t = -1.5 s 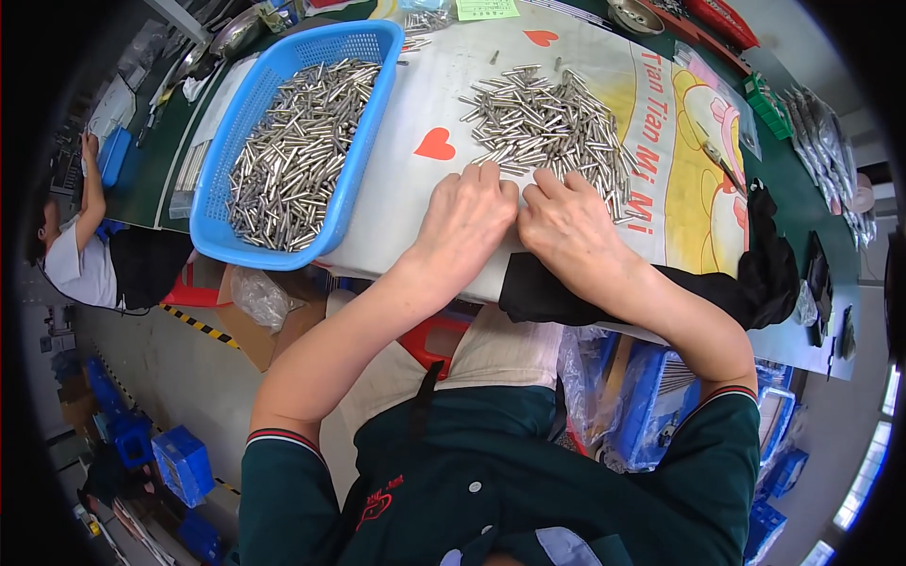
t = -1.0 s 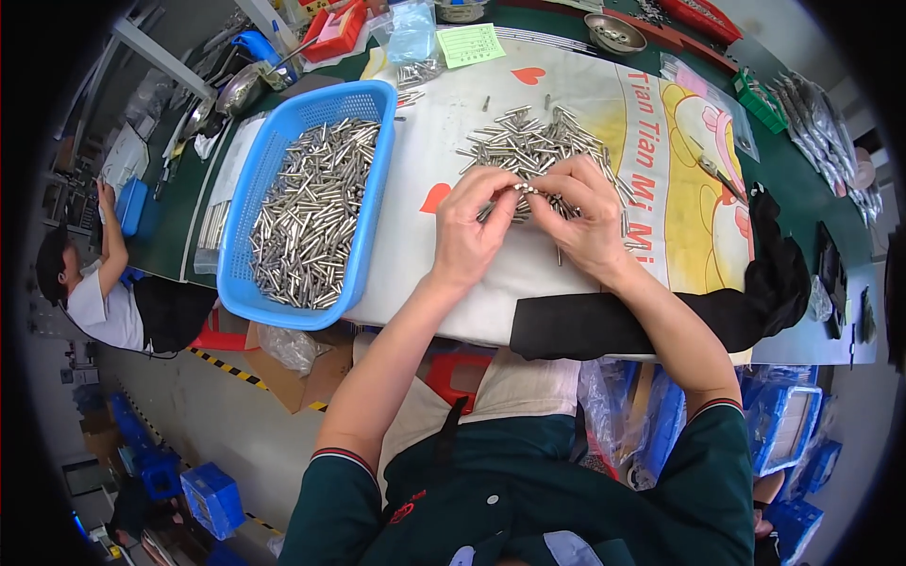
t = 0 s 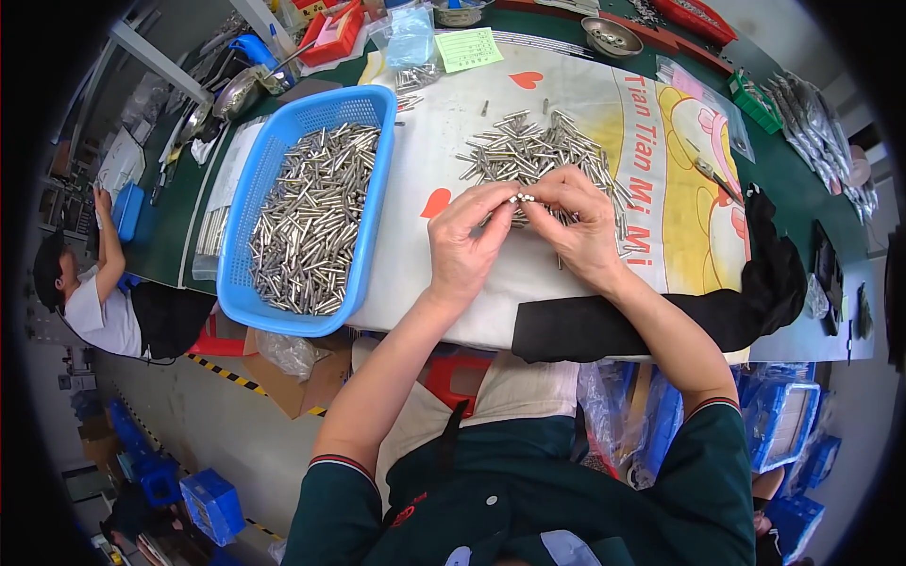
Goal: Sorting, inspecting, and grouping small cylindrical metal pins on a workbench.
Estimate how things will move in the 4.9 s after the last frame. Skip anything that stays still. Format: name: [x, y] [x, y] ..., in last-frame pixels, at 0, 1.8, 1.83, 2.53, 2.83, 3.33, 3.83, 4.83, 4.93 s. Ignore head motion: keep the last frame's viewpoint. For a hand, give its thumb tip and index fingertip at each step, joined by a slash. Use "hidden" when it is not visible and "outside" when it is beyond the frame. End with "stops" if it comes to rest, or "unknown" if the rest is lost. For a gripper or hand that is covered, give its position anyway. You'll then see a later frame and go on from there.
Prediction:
small bunch of silver metal pins: [521, 200] [515, 213] [515, 213] [512, 219] [512, 218] [470, 227] hidden hidden hidden
left hand: [506, 205]/[509, 188] [497, 206]/[520, 210] [497, 206]/[520, 211] [491, 209]/[517, 216] [492, 206]/[516, 215] [472, 228]/[489, 237] [401, 206]/[395, 192] [446, 226]/[443, 220] [450, 214]/[446, 209]
right hand: [525, 209]/[521, 193] [526, 205]/[534, 213] [526, 205]/[534, 213] [519, 210]/[530, 213] [523, 199]/[528, 204] [559, 176]/[557, 179] [517, 230]/[528, 226] [502, 211]/[501, 206] [502, 215]/[502, 211]

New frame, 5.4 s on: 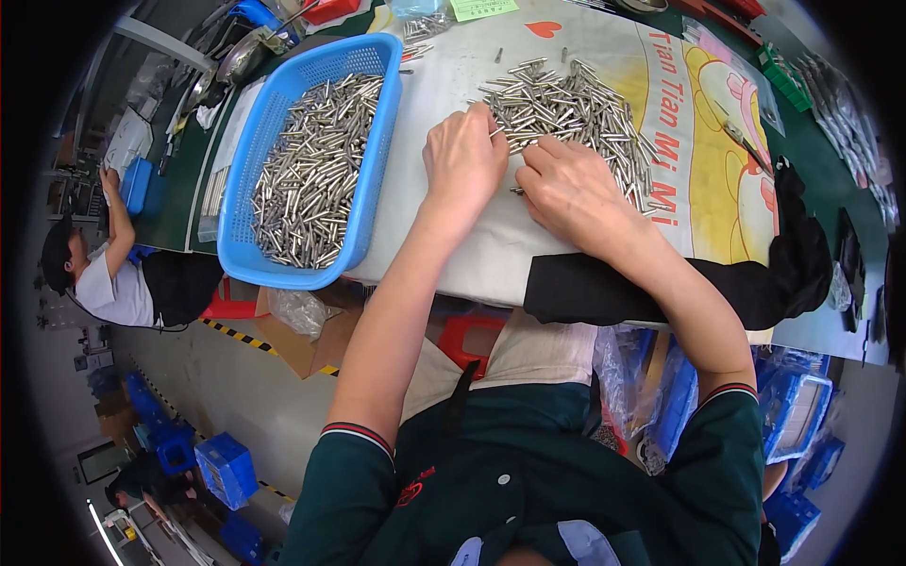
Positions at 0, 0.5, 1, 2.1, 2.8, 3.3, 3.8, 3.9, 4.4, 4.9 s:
small bunch of silver metal pins: hidden [483, 168] hidden [526, 151] [522, 146] [521, 153] [519, 167] stops
left hand: [487, 133]/[480, 134] [463, 173]/[464, 170] [468, 173]/[470, 168] [508, 156]/[509, 144] [510, 154]/[517, 143] [514, 161]/[525, 160] [496, 151]/[527, 161] stops
right hand: [533, 190]/[536, 187] [545, 197]/[548, 195] [536, 194]/[541, 194] [529, 156]/[527, 144] [527, 162]/[536, 159] [527, 165]/[540, 169] [531, 160]/[540, 170] [532, 160]/[541, 169] [530, 159]/[535, 162] [526, 167]/[518, 155]

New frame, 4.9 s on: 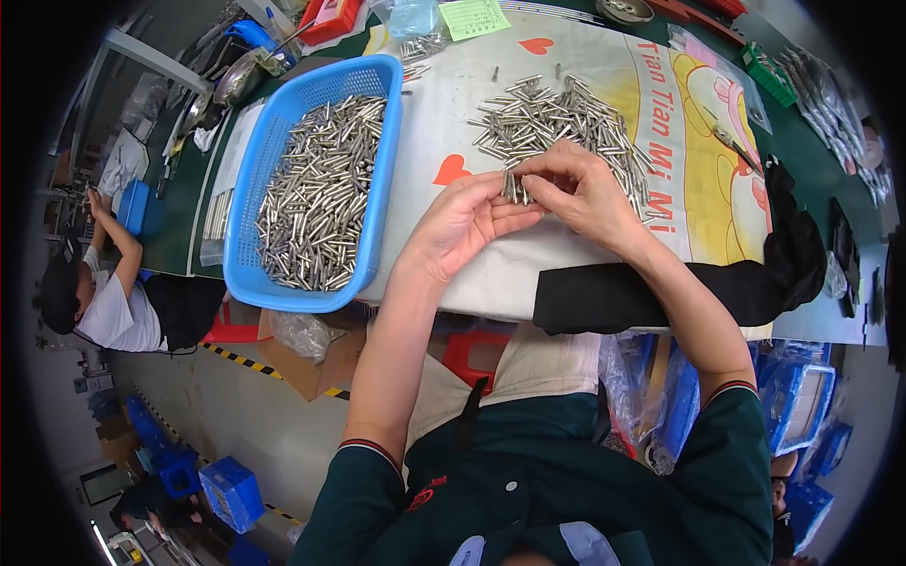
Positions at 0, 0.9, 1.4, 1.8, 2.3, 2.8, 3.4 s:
small bunch of silver metal pins: [517, 188] [520, 190] [484, 213] [500, 216] [513, 219] [530, 226] [532, 225]
left hand: [494, 175]/[521, 181] [499, 170]/[527, 177] [467, 194]/[503, 190] [477, 194]/[518, 199] [482, 191]/[521, 192] [479, 180]/[531, 198] [473, 179]/[531, 203]
right hand: [526, 185]/[518, 173] [528, 178]/[525, 167] [559, 148]/[553, 142] [539, 168]/[534, 162] [518, 192]/[521, 178] [511, 207]/[514, 187] [515, 207]/[517, 192]

